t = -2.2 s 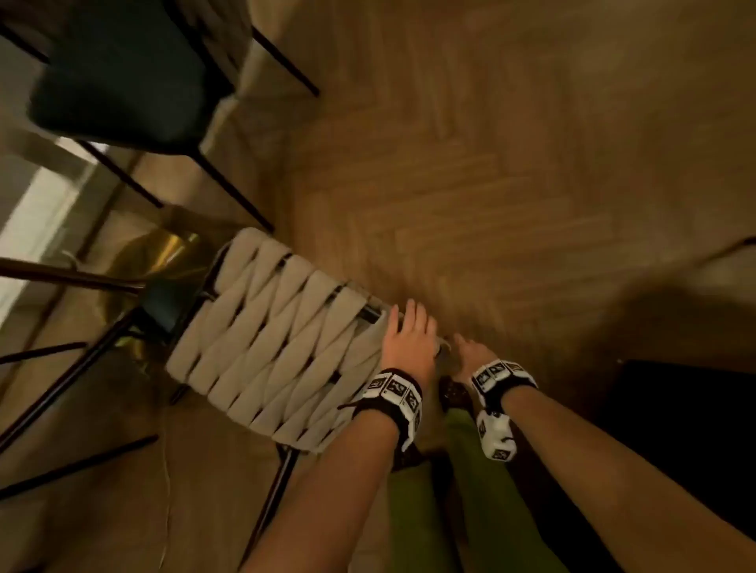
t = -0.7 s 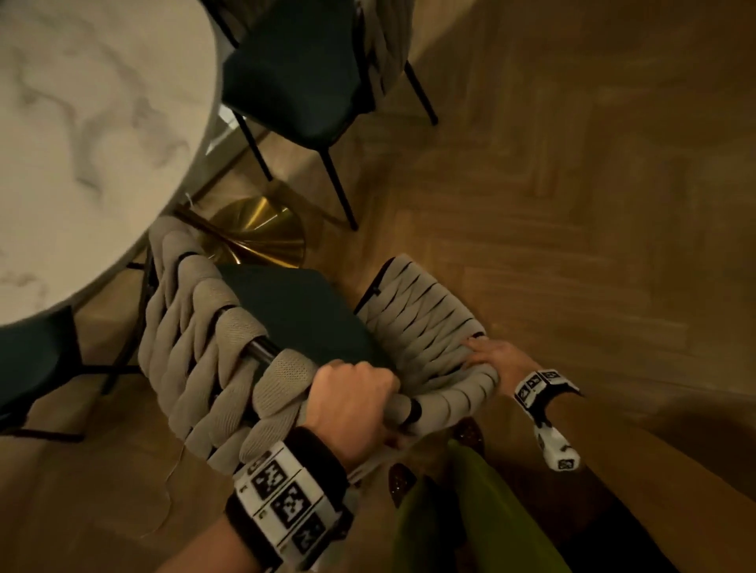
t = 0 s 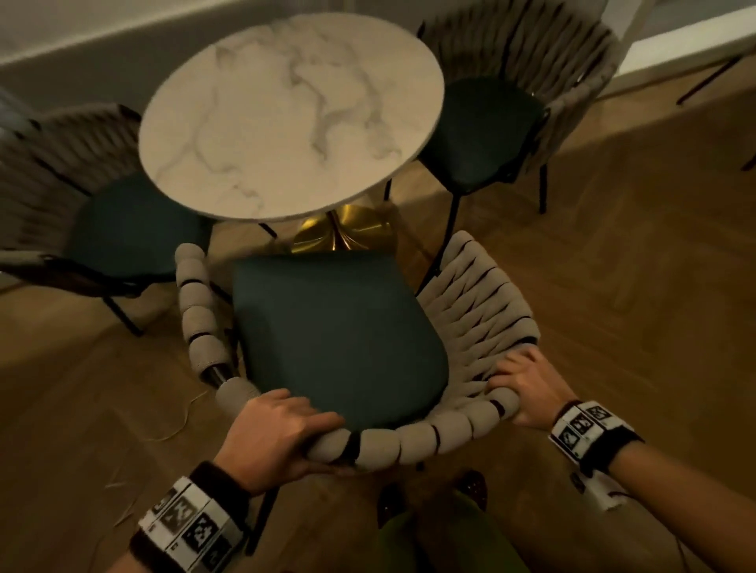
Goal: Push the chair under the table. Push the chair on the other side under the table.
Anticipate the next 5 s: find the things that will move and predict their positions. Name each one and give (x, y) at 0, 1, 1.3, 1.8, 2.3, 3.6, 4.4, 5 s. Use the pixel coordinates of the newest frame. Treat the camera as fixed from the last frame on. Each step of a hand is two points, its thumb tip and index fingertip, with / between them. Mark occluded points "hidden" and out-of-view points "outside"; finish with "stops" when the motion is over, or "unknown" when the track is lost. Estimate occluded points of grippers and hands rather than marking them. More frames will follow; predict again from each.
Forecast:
woven grey chair with teal seat: (343, 348) (352, 372) (354, 374) (353, 352) (355, 317) (350, 300) stops
left hand: (353, 474)/(340, 441) (245, 568)/(259, 524) outside/(276, 529) (299, 501)/(304, 465) (303, 433)/(305, 408) (195, 408)/(202, 382) outside (4, 266)/(9, 253)
right hand: (501, 428)/(489, 401) (435, 519)/(422, 490) (428, 533)/(409, 487) (405, 458)/(388, 441) (404, 393)/(389, 383) (272, 394)/(261, 377) (23, 294)/(12, 272) (36, 267)/(24, 254)

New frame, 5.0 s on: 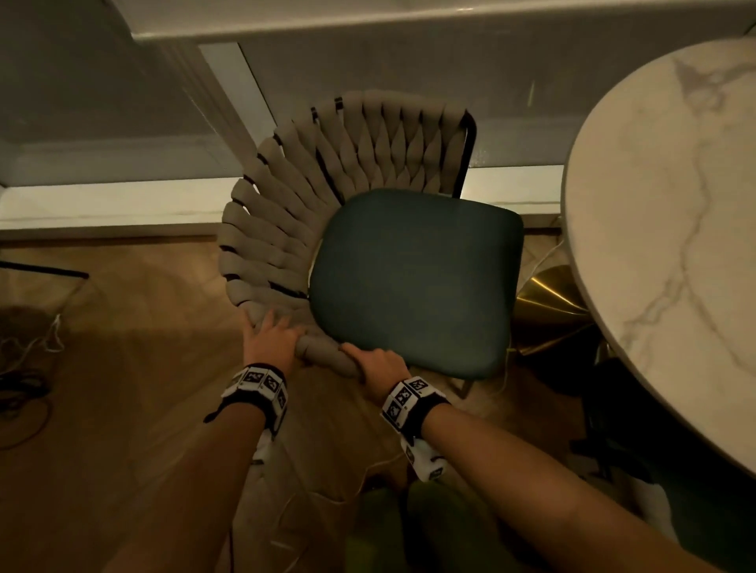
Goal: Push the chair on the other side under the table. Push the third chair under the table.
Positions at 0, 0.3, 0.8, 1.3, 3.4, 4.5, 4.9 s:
woven grey chair with teal seat: (390, 266) (391, 263) (404, 252) (409, 255) (632, 529) stops
left hand: (309, 352)/(309, 326) (304, 355)/(309, 331) (354, 364)/(345, 334) (367, 374)/(358, 344) unknown
right hand: (358, 377)/(340, 345) (366, 377)/(348, 341) (406, 372)/(388, 346) (424, 380)/(403, 354) unknown

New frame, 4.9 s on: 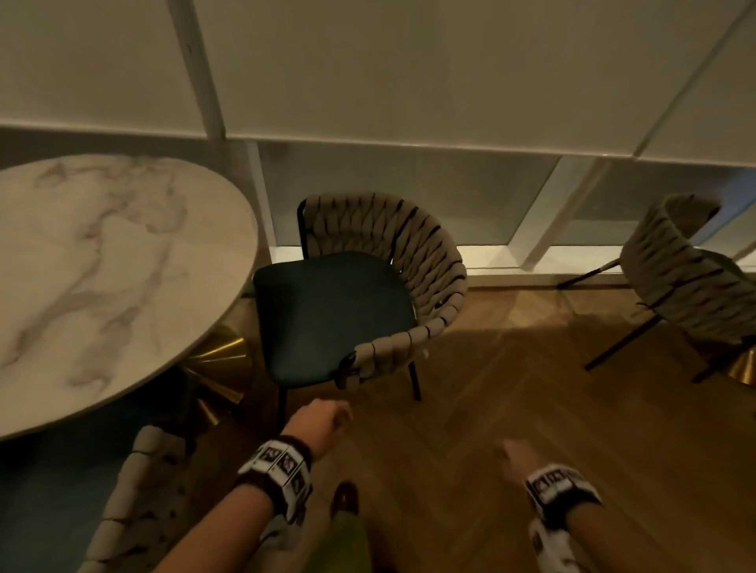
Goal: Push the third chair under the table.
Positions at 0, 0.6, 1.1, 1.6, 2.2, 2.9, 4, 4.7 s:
woven grey chair with teal seat: (65, 490) (65, 490) (65, 490) (65, 490) (65, 490) (65, 490) outside outside
woven grey chair with teal seat: (354, 307) (363, 290) (359, 284) (340, 273) (338, 277) (333, 274) (281, 322) (281, 322)

